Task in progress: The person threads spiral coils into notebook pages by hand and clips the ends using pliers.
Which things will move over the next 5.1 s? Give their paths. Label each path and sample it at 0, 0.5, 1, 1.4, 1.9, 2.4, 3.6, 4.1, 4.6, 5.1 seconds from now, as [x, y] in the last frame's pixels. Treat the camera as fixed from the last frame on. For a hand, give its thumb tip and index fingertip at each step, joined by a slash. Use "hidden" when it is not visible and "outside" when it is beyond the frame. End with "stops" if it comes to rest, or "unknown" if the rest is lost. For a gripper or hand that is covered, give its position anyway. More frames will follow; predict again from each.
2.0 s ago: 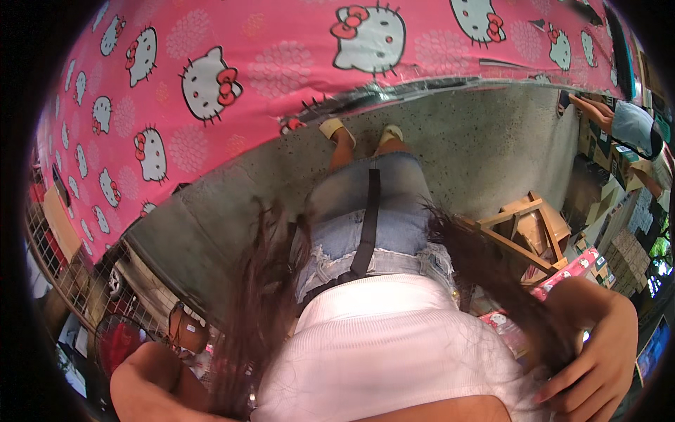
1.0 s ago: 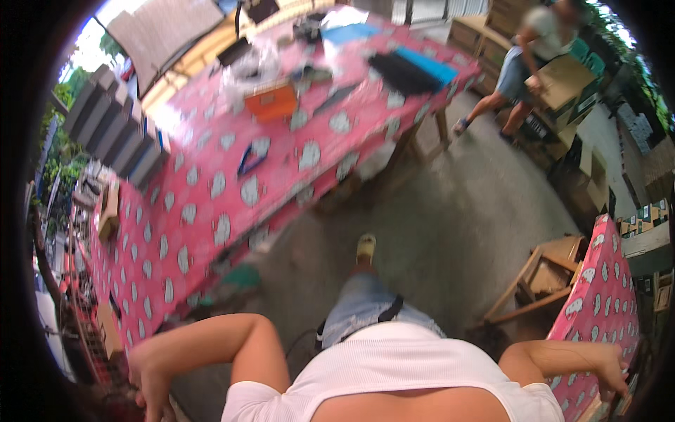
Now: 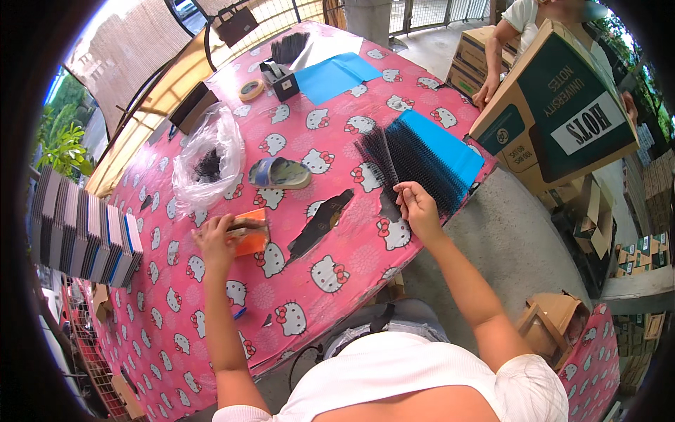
orange notebook holder: [246, 232] [240, 256] stops
black spiral coil: [391, 169] [408, 163] [416, 158] [423, 163] [382, 141] hidden [357, 168] hidden hidden hidden
black spiral coil: hidden hidden hidden hidden [414, 165] [404, 151] hidden hidden hidden hidden
bundle of black spiral coils: [415, 169] [415, 169] [415, 169] [415, 169] [415, 169] [415, 169] [411, 185] [375, 192] [372, 166] [354, 187]
left hand: [232, 239]/[229, 216] [408, 165]/[390, 158] [425, 129]/[416, 119] [445, 139]/[434, 123] [388, 138]/[382, 137] [400, 121]/[392, 109] [393, 180]/[372, 190] [364, 165]/[365, 179] [379, 169]/[362, 160] [385, 185]/[385, 169]
right hand: [398, 193]/[395, 191] [425, 176]/[418, 167] [431, 195]/[428, 180] [434, 196]/[427, 186] [429, 180]/[419, 172] [426, 187]/[413, 182] [425, 167]/[440, 156] [369, 179]/[378, 173] [375, 185]/[376, 147] [379, 201]/[391, 147]

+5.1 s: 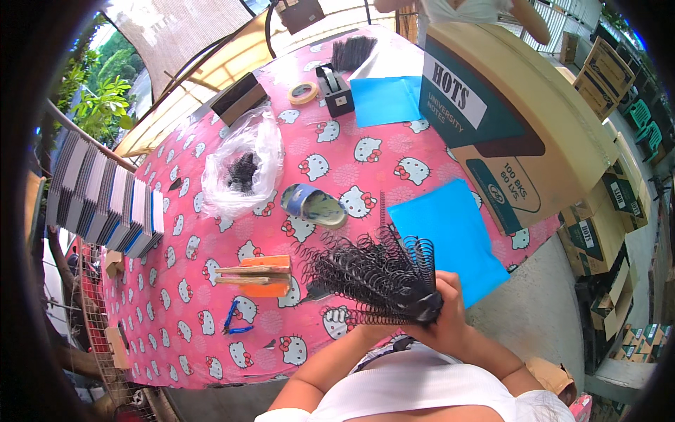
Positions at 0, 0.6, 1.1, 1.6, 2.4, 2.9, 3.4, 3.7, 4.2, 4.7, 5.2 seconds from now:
bundle of black spiral coils: [380, 280] [405, 228] [399, 238] [479, 246] stops
blue-handled pliers: [234, 320] [234, 320] [234, 320] [234, 320] [255, 334] [360, 309] hidden hidden hidden hidden hidden
left hand: [410, 301]/[417, 275] [401, 253]/[396, 234] [408, 236]/[377, 228] [293, 328]/[292, 316] [252, 365]/[253, 360] [347, 350]/[360, 348] [401, 340]/[409, 330] [603, 364]/[603, 350] [639, 355]/[637, 348] [630, 369]/[630, 362] [623, 368]/[624, 361]
right hand: [397, 321]/[427, 278] [406, 274]/[427, 231] [401, 241]/[419, 214] [359, 310]/[354, 293] [318, 352]/[315, 340] [383, 368]/[388, 354] [485, 376]/[495, 360] [583, 386]/[587, 377] [597, 393]/[600, 387] [594, 398]/[599, 391] [588, 389]/[594, 381]

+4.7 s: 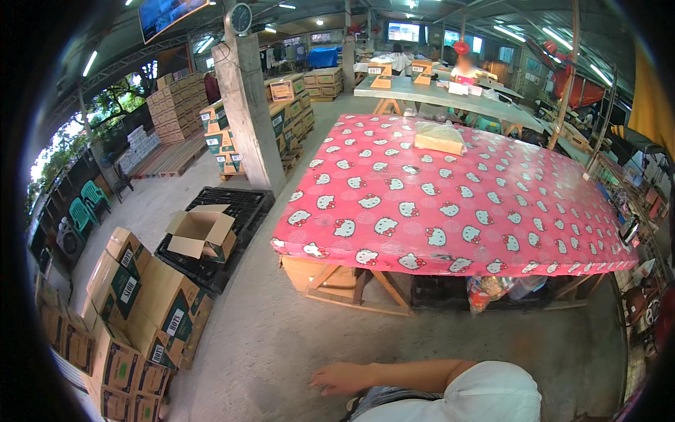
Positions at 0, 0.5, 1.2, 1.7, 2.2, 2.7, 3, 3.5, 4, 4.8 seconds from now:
right hand: [325, 392]/[312, 384] [324, 403]/[310, 394] outside unknown

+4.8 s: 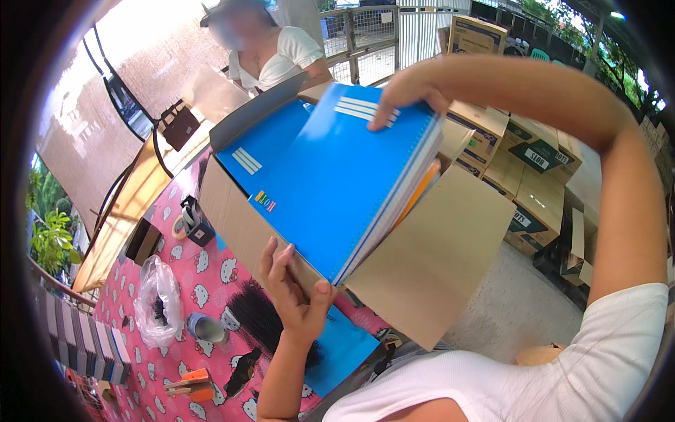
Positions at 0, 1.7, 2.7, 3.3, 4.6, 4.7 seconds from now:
stack of blue, red and orange notebooks: [343, 179] hidden [171, 403] [166, 375] [176, 372] [176, 372]

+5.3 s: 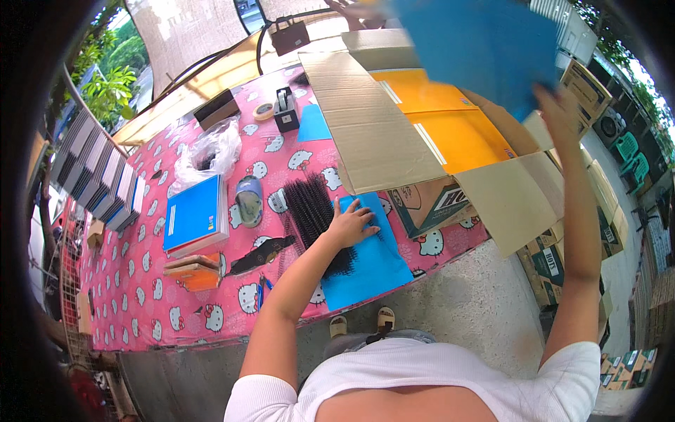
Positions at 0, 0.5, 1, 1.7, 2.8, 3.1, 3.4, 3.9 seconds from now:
blue cover sheet: [480, 47] [348, 254] [346, 199] [345, 206] [360, 189] [355, 193] [356, 209] [356, 209]
left hand: [375, 227]/[371, 212] [337, 237]/[335, 227] [316, 228]/[325, 218] [308, 228]/[314, 215] [351, 209]/[351, 191] [358, 199]/[359, 182] [368, 197]/[367, 178] [365, 39]/[365, 18]
right hand: [537, 90]/[532, 81] [373, 306]/[358, 284] [362, 231]/[352, 216] [341, 226]/[334, 209] [352, 218]/[366, 195] [356, 205]/[372, 183] [360, 211]/[378, 188] [515, 110]/[521, 109]

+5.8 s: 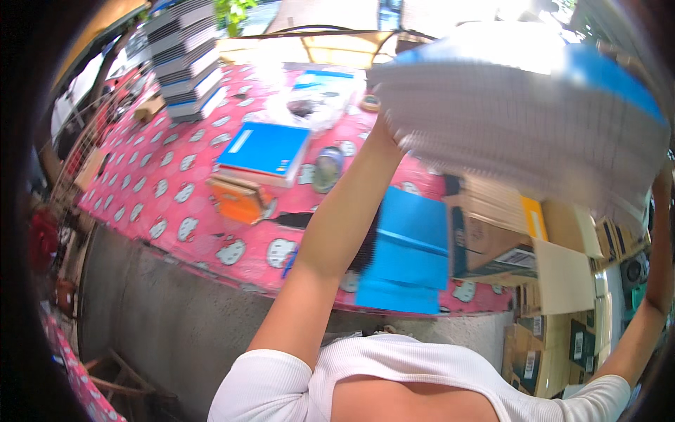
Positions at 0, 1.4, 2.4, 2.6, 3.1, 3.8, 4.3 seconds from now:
orange notebook holder: [238, 197] [238, 197] [254, 205] [256, 205] [251, 199] stops
thick stack of blue notebooks: [522, 121] [260, 125] [230, 131] [230, 131] [230, 131] [230, 131] hidden
single blue notebook: hidden [257, 118] [242, 126] [243, 125] [239, 115] [235, 96] [243, 117]
left hand: [404, 70]/[436, 73] [235, 109]/[239, 113] [222, 186]/[230, 174] [223, 184]/[232, 170] [218, 154]/[219, 143] [209, 97]/[202, 87] [212, 124]/[211, 117]
right hand: [611, 157]/[612, 55] [224, 133]/[216, 122] [218, 147]/[211, 142] [219, 143]/[213, 138] [220, 125]/[209, 118] [261, 107]/[277, 93] [277, 146]/[280, 129]

